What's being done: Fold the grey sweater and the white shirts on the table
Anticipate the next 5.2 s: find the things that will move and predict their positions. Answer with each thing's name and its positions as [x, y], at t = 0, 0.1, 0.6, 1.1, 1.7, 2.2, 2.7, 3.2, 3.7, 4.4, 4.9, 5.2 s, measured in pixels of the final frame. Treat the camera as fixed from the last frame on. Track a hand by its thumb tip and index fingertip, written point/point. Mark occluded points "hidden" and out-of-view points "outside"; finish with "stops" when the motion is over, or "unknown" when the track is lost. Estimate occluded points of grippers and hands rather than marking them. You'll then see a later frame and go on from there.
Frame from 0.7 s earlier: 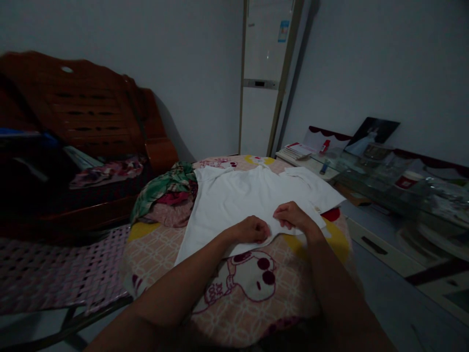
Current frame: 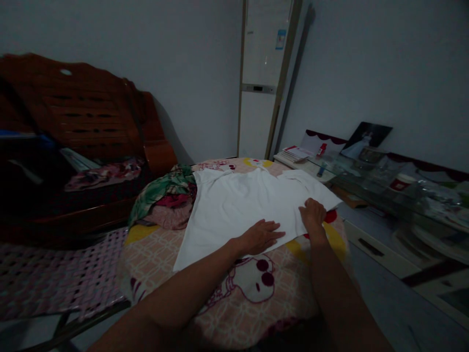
white T-shirt: [245, 205] [246, 205] [248, 206] [250, 209] [248, 213] [251, 211] [248, 215] [249, 213] [248, 211] stops
left hand: [276, 242]/[285, 235] [277, 242]/[285, 235] [280, 250]/[288, 239] [258, 210]/[260, 201] [254, 209]/[255, 199] [237, 177]/[239, 175] [225, 177]/[225, 173] [222, 171]/[222, 172] [216, 173]/[217, 174] [205, 160]/[205, 160] [206, 164]/[204, 165] [209, 158]/[209, 156]
right hand: [304, 207]/[304, 206] [304, 209]/[304, 208] [312, 211]/[312, 209] [304, 201]/[305, 199] [254, 180]/[253, 181] [256, 183]/[254, 184] [265, 177]/[266, 173] [265, 176]/[265, 179] [267, 174]/[269, 182] [278, 162]/[279, 160] [275, 169]/[274, 170] [272, 161]/[271, 159]

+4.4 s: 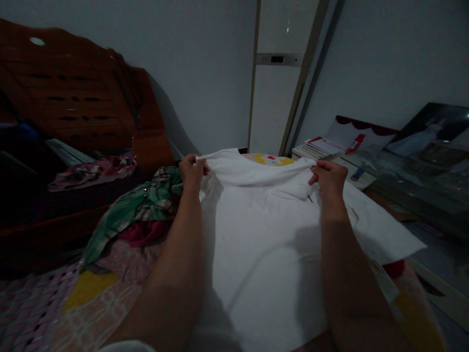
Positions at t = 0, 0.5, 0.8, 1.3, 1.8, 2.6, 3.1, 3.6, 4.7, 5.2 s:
left hand: [203, 161]/[203, 160] [205, 166]/[202, 168] [208, 157]/[209, 155] [236, 182]/[238, 170] [244, 189]/[246, 180] [244, 189]/[245, 181] [244, 189]/[245, 181] [245, 189]/[245, 181] [223, 168]/[223, 163] [197, 185]/[191, 183]
right hand: [311, 167]/[312, 164] [303, 177]/[302, 177] [299, 165]/[298, 161] [304, 180]/[297, 175] [298, 186]/[289, 186] [313, 178]/[311, 172] [319, 181]/[317, 175] unknown

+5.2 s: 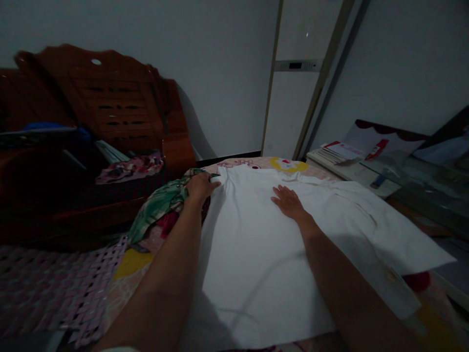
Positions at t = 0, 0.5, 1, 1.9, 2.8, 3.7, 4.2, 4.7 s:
left hand: [217, 185]/[211, 182] [209, 176]/[212, 170] [235, 194]/[237, 186] [236, 222]/[238, 209] [340, 322]/[327, 312] [238, 224]/[240, 212] [206, 229]/[205, 232] [206, 236]/[203, 241]
right hand: [274, 199]/[273, 190] [274, 200]/[273, 190] [273, 199]/[274, 190] [312, 234]/[310, 221] [338, 255]/[326, 245] [328, 259]/[320, 247] [271, 279]/[263, 266] [245, 293]/[240, 264]

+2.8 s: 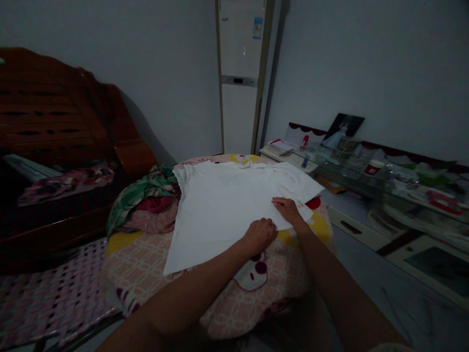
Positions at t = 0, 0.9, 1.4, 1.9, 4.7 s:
white T-shirt: [233, 200] [239, 201] [237, 199] [237, 200] [254, 198]
left hand: [275, 233]/[271, 234] [208, 197]/[208, 191] [182, 208]/[181, 211] [183, 212]/[181, 217] [221, 178]/[224, 170]
right hand: [275, 203]/[269, 201] [271, 209]/[267, 205] [235, 224]/[230, 220] [220, 238]/[214, 224] [242, 228]/[237, 231]

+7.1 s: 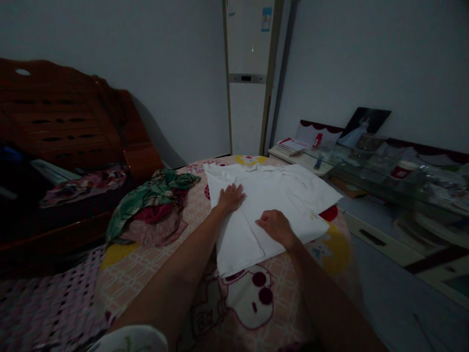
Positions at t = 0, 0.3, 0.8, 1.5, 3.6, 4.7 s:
white T-shirt: [259, 207] [259, 207] [259, 209] [251, 207] [244, 208] [245, 209]
left hand: [244, 195]/[241, 186] [253, 206]/[253, 196] [255, 203]/[254, 193] [287, 189]/[284, 185] [250, 169]/[250, 160] [252, 181]/[252, 177]
right hand: [259, 221]/[261, 225] [302, 205]/[303, 200] [305, 206]/[304, 205] [282, 214]/[280, 212] [269, 215]/[267, 219] [264, 233]/[263, 225]

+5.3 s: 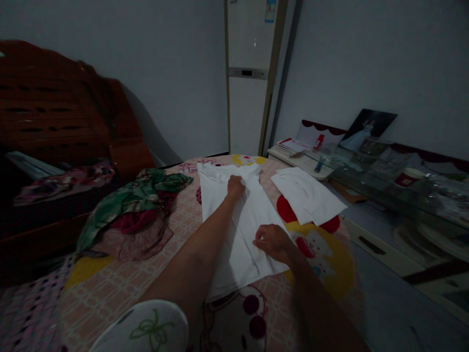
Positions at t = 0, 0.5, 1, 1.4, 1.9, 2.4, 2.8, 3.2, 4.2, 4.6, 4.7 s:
left hand: [241, 187]/[244, 179] [256, 180]/[263, 179] [255, 175]/[256, 174] [266, 184]/[265, 175] [231, 187]/[235, 184] [227, 228]/[229, 214] [227, 234]/[232, 222] [241, 278]/[245, 265] [260, 268]/[268, 267] [268, 277]/[277, 249] [268, 280]/[275, 252]
right hand: [257, 239]/[257, 240] [269, 217]/[266, 221] [268, 217]/[265, 221] [268, 218]/[264, 219] [285, 210]/[282, 213] [285, 215]/[284, 217] [284, 218]/[286, 220] [290, 222]/[292, 223] [298, 223]/[297, 222] stops

